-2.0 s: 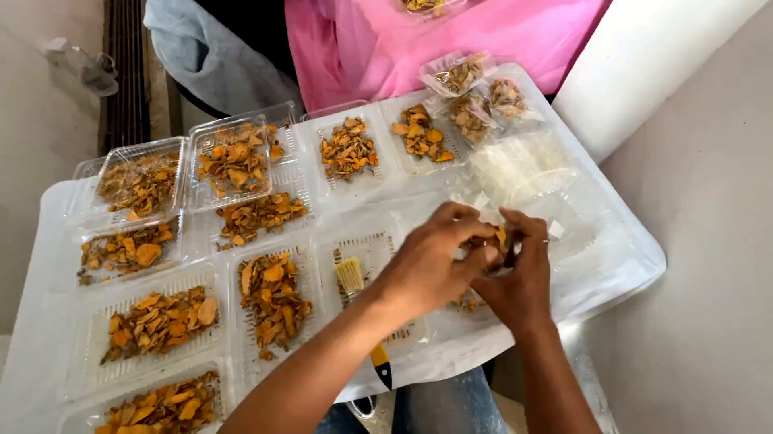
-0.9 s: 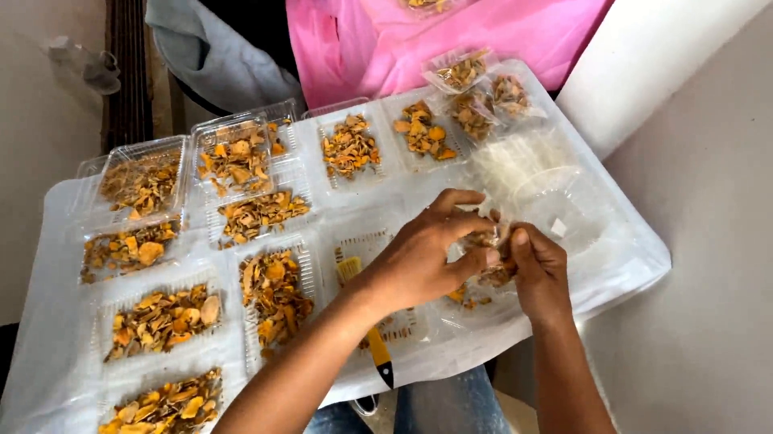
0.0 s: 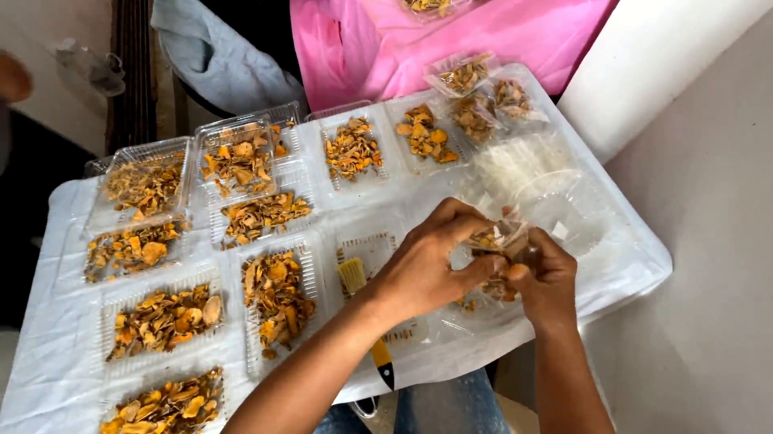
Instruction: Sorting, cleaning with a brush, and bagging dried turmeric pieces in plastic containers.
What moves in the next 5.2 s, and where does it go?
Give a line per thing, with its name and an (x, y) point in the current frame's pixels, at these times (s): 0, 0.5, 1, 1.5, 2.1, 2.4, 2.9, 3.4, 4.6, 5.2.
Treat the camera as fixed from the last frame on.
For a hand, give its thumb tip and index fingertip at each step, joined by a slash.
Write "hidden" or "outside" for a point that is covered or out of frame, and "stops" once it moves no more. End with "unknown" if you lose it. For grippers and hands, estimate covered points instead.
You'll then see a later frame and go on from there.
small clear plastic bag of dried turmeric: (501, 257) (489, 280) (492, 274) (503, 271) (517, 255) (520, 241) (530, 257) (603, 242) (555, 242) (549, 239)
pinch of dried turmeric bits: (467, 304) (467, 304) (467, 304) (467, 304) (467, 304) (467, 304) (467, 304) (467, 304) (481, 289) (471, 274)
left hand: (495, 262)/(496, 230) (479, 269)/(488, 249) (477, 264)/(490, 249) (477, 259)/(485, 256) (491, 242)/(498, 239) (504, 268)/(519, 230) (538, 294)/(536, 261) (461, 258)/(496, 248) (473, 295)/(485, 291) (459, 289)/(468, 277)
right hand: (511, 269)/(504, 246) (491, 269)/(483, 251) (498, 266)/(486, 235) (514, 250)/(499, 239) (526, 253)/(548, 183) (493, 256)/(545, 209) (505, 280)/(562, 233) (566, 248)/(649, 219) (510, 257)/(588, 215) (510, 255)/(582, 211)

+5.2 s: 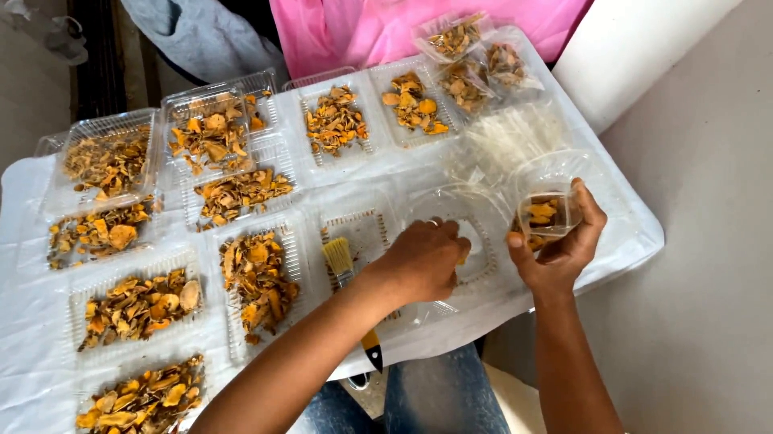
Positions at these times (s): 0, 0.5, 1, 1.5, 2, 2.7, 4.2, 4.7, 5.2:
small clear plastic bag of dried turmeric: (543, 218) (537, 219) (538, 220) (540, 222) (529, 223) (521, 218) (528, 227) (538, 227) (541, 226)
left hand: (449, 271)/(458, 257) (438, 270)/(452, 253) (442, 264)/(458, 257) (453, 259)/(458, 257) (453, 256)/(458, 261) (494, 201)/(502, 199) (456, 253)/(451, 256) (517, 219)/(506, 236) (443, 248)/(453, 252)
right hand: (502, 236)/(579, 188) (501, 239)/(573, 189) (500, 237)/(572, 187) (500, 242)/(571, 189) (493, 243)/(559, 188) (479, 236)/(544, 185) (495, 246)/(568, 191) (491, 246)/(564, 191) (496, 242)/(581, 192)

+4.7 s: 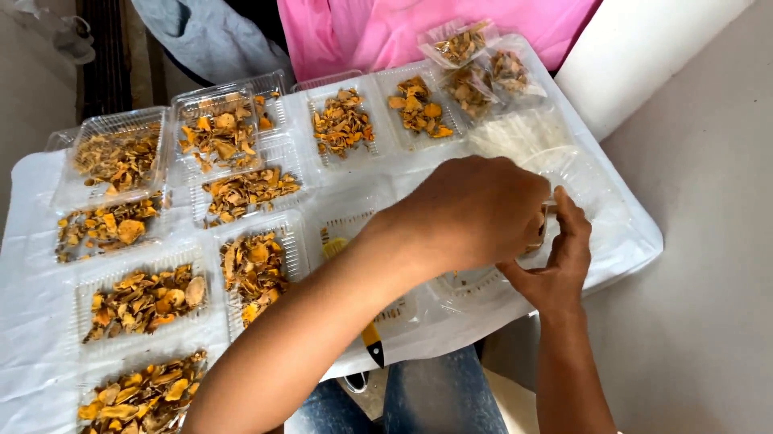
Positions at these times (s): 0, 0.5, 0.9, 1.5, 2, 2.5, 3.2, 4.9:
small clear plastic bag of dried turmeric: (540, 227) (542, 226) (535, 229) (526, 233) (525, 236) (519, 246) (514, 271) hidden
left hand: (521, 216)/(510, 232) (446, 247)/(455, 251) (446, 255)/(446, 264) (487, 195)/(492, 200) (457, 234)/(458, 248) (455, 269)/(454, 265) (491, 280)/(495, 267) (407, 269)/(394, 272)
right hand: (493, 246)/(566, 192) (499, 242)/(582, 194) (497, 245)/(575, 198) (493, 253)/(569, 201) (496, 248)/(565, 205) (494, 260)/(561, 213) (486, 286)/(551, 229) unknown

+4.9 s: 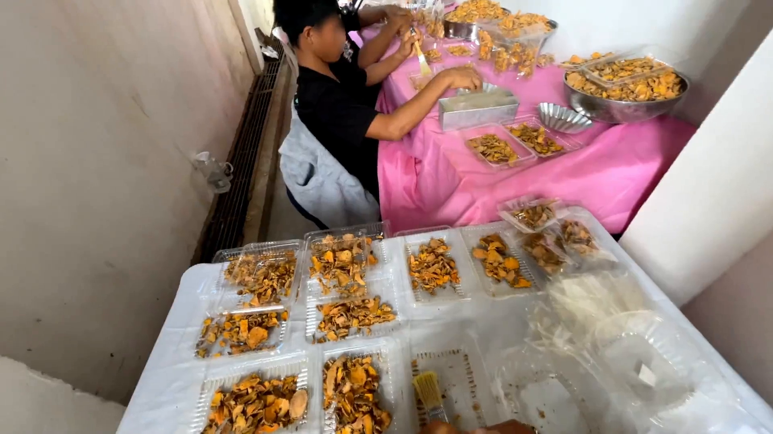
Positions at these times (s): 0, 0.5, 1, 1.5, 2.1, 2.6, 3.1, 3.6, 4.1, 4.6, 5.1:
small clear plastic bag of dried turmeric: hidden hidden hidden outside (491, 420) (509, 431) (510, 429) (501, 420) (502, 416) (500, 420) (500, 424)
left hand: (485, 411)/(469, 412) (506, 413)/(495, 420) (491, 420)/outside (473, 399)/(462, 404) (467, 417)/(484, 387) (474, 426)/(477, 418) (477, 425)/(479, 415) (477, 413)/(475, 403) outside/(476, 414) (470, 422)/(457, 406) (474, 431)/(473, 424)

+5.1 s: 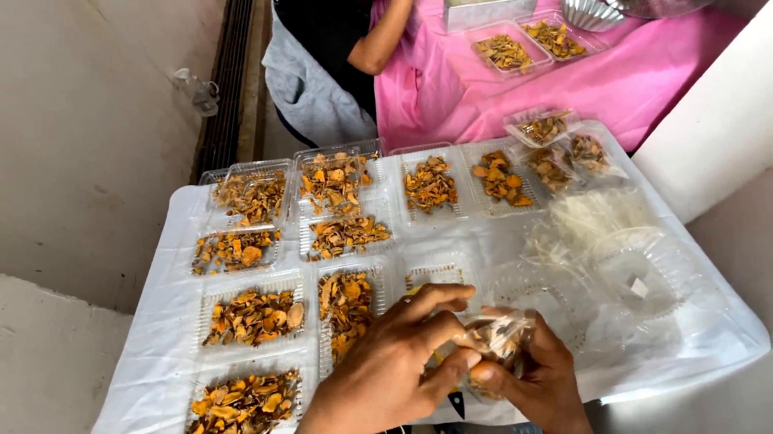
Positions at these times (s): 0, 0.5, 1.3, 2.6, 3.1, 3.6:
small clear plastic bag of dried turmeric: (496, 346) (495, 355) (498, 350) (496, 381) (513, 394) (528, 408)
left hand: (469, 355)/(468, 347) (477, 380)/(480, 340) (474, 357)/(477, 346) (491, 360)/(491, 352) (498, 367)/(482, 372) (495, 391)/(503, 383)
right hand: (483, 369)/(491, 317) (473, 379)/(485, 321) (504, 357)/(504, 319) (540, 351)/(506, 352) (546, 366)/(524, 362) (552, 378)/(535, 370)

